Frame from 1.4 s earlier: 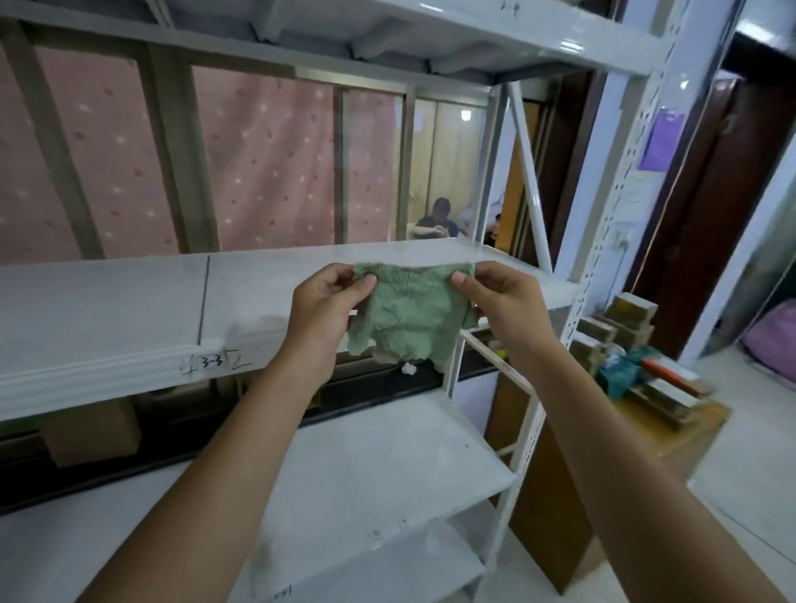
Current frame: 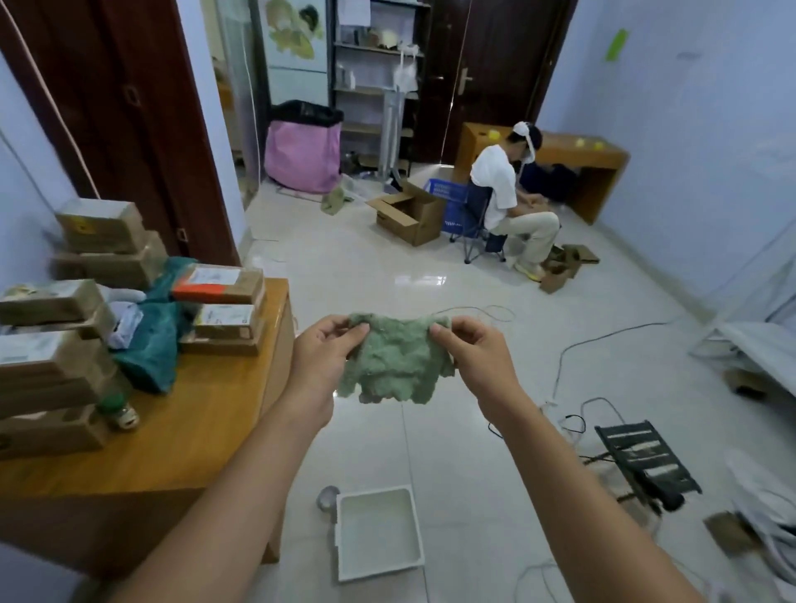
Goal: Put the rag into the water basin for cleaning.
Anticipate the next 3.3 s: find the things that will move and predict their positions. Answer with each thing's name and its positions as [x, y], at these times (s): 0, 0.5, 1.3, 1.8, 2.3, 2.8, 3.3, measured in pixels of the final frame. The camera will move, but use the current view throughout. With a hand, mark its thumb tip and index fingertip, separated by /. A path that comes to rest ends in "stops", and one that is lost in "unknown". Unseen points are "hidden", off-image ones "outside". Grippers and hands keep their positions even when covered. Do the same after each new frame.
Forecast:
green rag: [397, 357] [376, 386] [379, 519] [379, 523] stops
left hand: [366, 328]/[364, 326] [359, 371]/[360, 372] [370, 515]/[372, 516] [366, 530]/[368, 515] [361, 542]/[367, 524] [363, 543]/[369, 528] [372, 535]/[368, 524]
right hand: [435, 328]/[434, 336] [392, 375]/[396, 371] [388, 518]/[389, 516] [390, 520]/[390, 509] [389, 528]/[386, 523] [391, 534]/[387, 528] [383, 534]/[386, 527]

